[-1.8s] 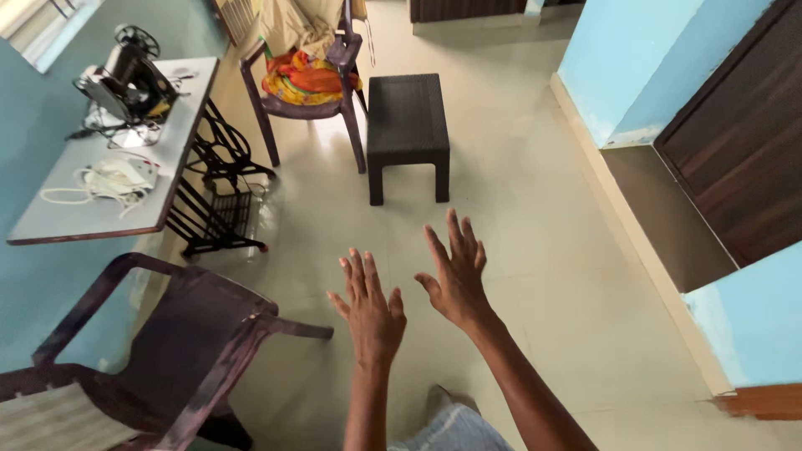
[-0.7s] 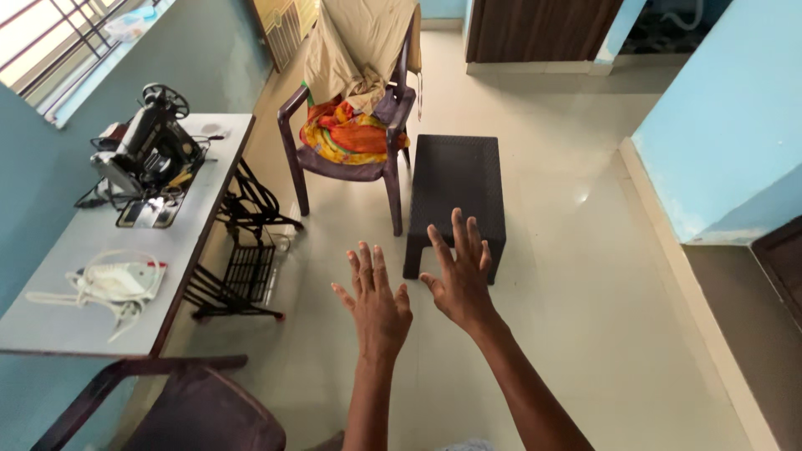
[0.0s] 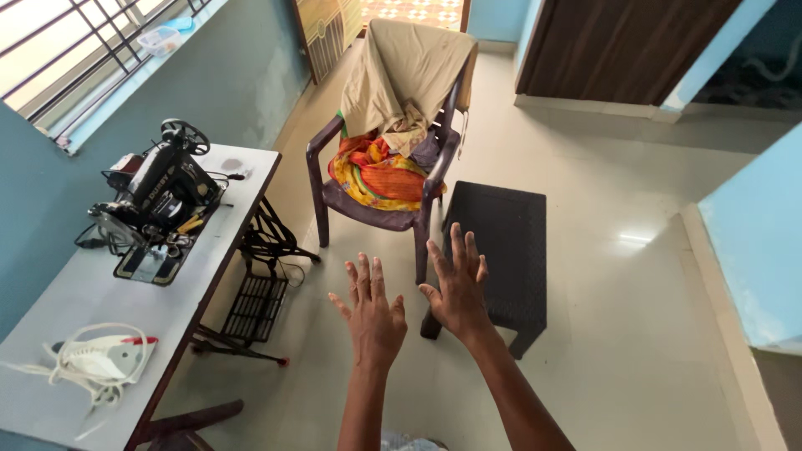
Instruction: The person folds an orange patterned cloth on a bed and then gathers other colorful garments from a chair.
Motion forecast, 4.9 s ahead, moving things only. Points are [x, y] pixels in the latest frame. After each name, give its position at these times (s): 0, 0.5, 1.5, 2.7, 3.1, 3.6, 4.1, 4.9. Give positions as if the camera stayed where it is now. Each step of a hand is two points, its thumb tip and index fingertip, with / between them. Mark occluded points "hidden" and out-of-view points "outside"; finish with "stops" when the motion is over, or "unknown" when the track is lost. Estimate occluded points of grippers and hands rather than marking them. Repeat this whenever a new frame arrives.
orange, yellow and green sari: [381, 175] [381, 175] [381, 175] [395, 231] [367, 206] [376, 219] [351, 210] [344, 216]
left hand: [400, 298]/[374, 259] [371, 220]/[351, 186] [366, 205]/[347, 180] [366, 251]/[350, 250] [357, 228]/[363, 226] [360, 257]/[365, 249] [337, 220]/[335, 214] [306, 217]/[298, 200]
right hand: [421, 289]/[430, 242] [386, 217]/[393, 175] [378, 208]/[382, 172] [398, 244]/[401, 239] [371, 233]/[368, 238] [387, 183]/[374, 191] [355, 215]/[357, 212] [329, 213]/[325, 203]

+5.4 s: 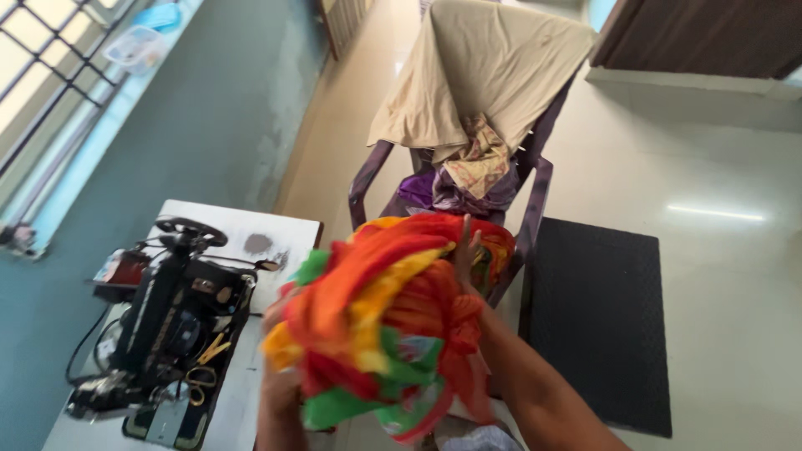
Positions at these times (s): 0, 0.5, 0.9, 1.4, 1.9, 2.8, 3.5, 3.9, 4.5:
orange, yellow and green sari: [378, 319] [360, 332] [226, 376] outside outside hidden hidden hidden hidden
left hand: [327, 339]/[300, 296] [303, 341]/[270, 293] [183, 410]/[139, 397] outside outside unknown
right hand: [421, 265]/[412, 259] [347, 275]/[326, 254] [308, 329]/[273, 290] outside outside unknown

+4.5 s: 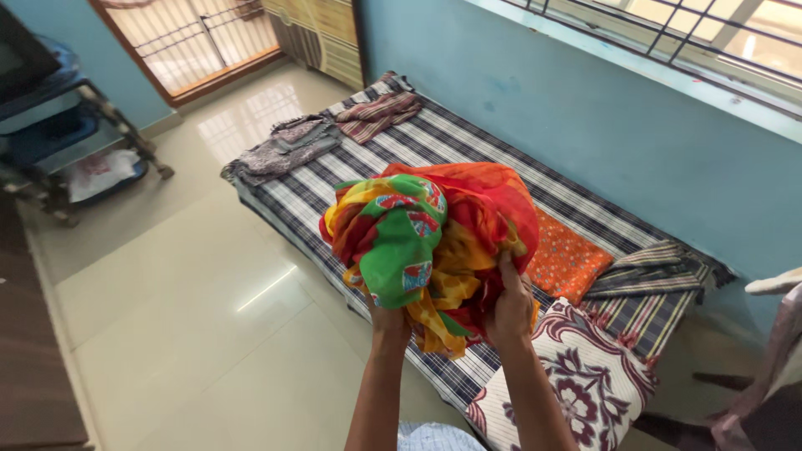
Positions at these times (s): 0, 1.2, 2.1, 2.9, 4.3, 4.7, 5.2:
orange, yellow and green sari: [430, 248] [387, 147] [356, 129] [364, 131] [359, 128] [364, 132] [367, 140]
left hand: [394, 268]/[389, 252] [384, 121]/[385, 116] [378, 104]/[385, 107] [383, 118]/[380, 126] [425, 150]/[424, 138] [418, 147]/[423, 136] [419, 147]/[421, 141]
right hand: [509, 257]/[493, 245] [452, 111]/[440, 115] [396, 119]/[400, 110] [443, 128]/[442, 125] [416, 139]/[427, 107] [422, 155]/[426, 105] [426, 151]/[429, 132]

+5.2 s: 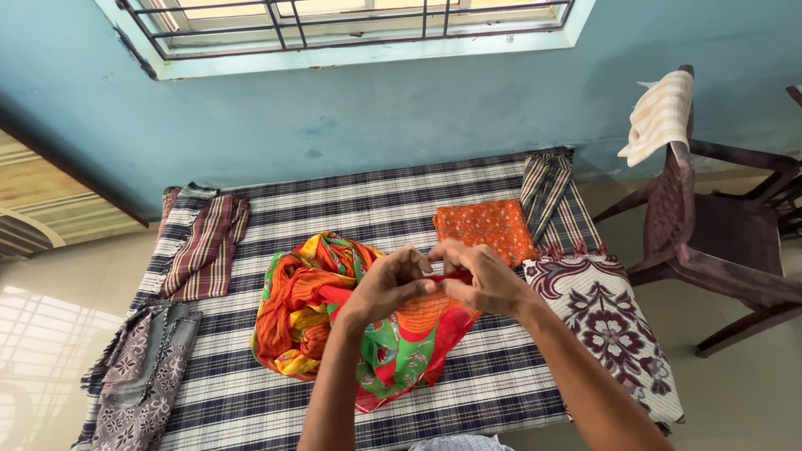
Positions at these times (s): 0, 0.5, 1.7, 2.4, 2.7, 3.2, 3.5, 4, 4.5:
orange, yellow and green sari: [363, 321] [387, 310] [392, 307] [373, 317] [388, 298] [373, 315] [372, 316] [391, 298] [369, 317]
left hand: [431, 280]/[424, 270] [340, 292]/[328, 298] [335, 275]/[323, 275] [427, 253]/[406, 239] [334, 280]/[327, 276] [421, 241]/[423, 241] [430, 237]/[429, 235] [313, 293]/[309, 294] [409, 251]/[413, 247]
right hand: [452, 281]/[433, 258] [520, 206]/[523, 208] [531, 195]/[525, 187] [452, 233]/[441, 230] [541, 177]/[531, 173] [431, 248]/[430, 236] [437, 241]/[432, 236] [526, 189]/[526, 200] [414, 263]/[410, 241]

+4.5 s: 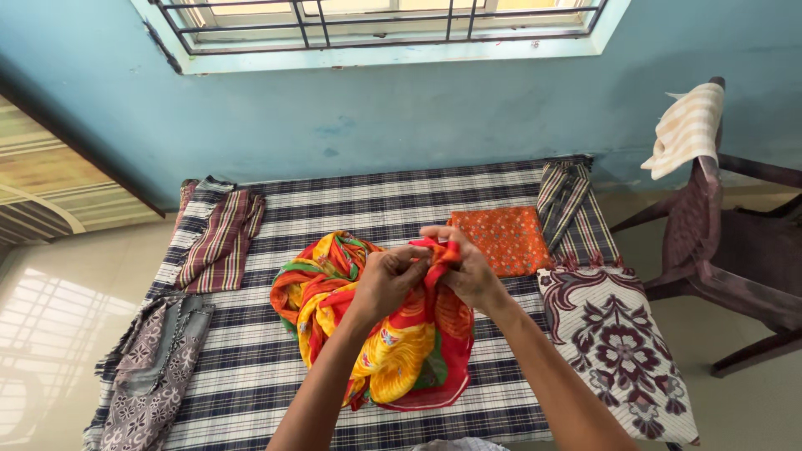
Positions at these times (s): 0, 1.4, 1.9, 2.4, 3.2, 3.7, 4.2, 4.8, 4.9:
orange, yellow and green sari: [382, 323] [387, 315] [405, 302] [416, 310] [445, 285] [443, 312] [424, 308] [429, 296] [429, 290]
left hand: [425, 259]/[429, 255] [427, 238]/[423, 236] [368, 240]/[363, 240] [433, 242]/[415, 237] [406, 194]/[400, 199] [480, 208]/[477, 198] [432, 214]/[430, 211] [437, 216]/[435, 213] [436, 206]/[432, 198]
right hand: [430, 271]/[427, 249] [455, 228]/[446, 223] [497, 192]/[503, 183] [466, 220]/[462, 219] [558, 171]/[560, 184] [485, 209]/[471, 196] [450, 218]/[462, 229] [493, 215]/[499, 228] [504, 216]/[510, 228]

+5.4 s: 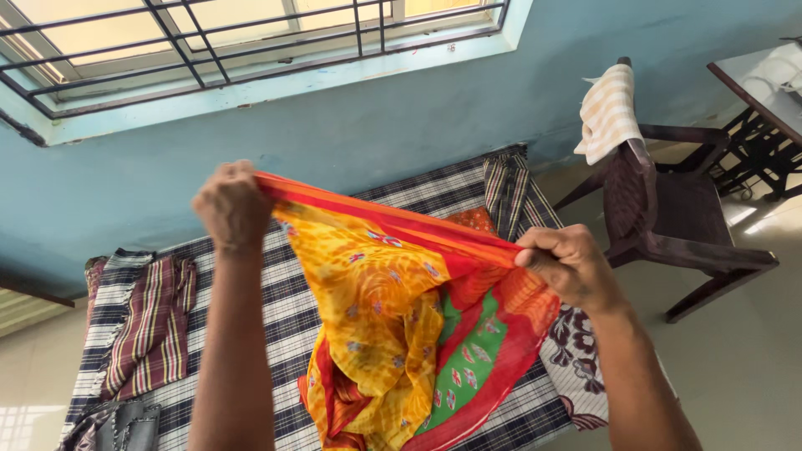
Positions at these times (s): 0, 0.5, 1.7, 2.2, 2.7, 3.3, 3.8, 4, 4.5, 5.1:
orange, yellow and green sari: [401, 319] [381, 273] [401, 341] [359, 270] [364, 312] [363, 342] [363, 348] [363, 350] [364, 344] [365, 324]
left hand: [245, 173]/[245, 181] [116, 155]/[113, 148] [364, 300]/[360, 301] [176, 204]/[176, 197] [317, 282]/[311, 269] [406, 269]/[384, 263] [401, 273]/[385, 266] [398, 274]/[389, 265] [359, 276]/[370, 268] [235, 219]/[234, 220]
right hand: [516, 258]/[519, 264] [582, 162]/[586, 170] [480, 233]/[482, 239] [505, 196]/[505, 199] [452, 204]/[450, 202] [413, 254]/[411, 248] [409, 269]/[428, 269] [412, 278]/[431, 276] [446, 270]/[470, 270] [472, 262]/[477, 257]

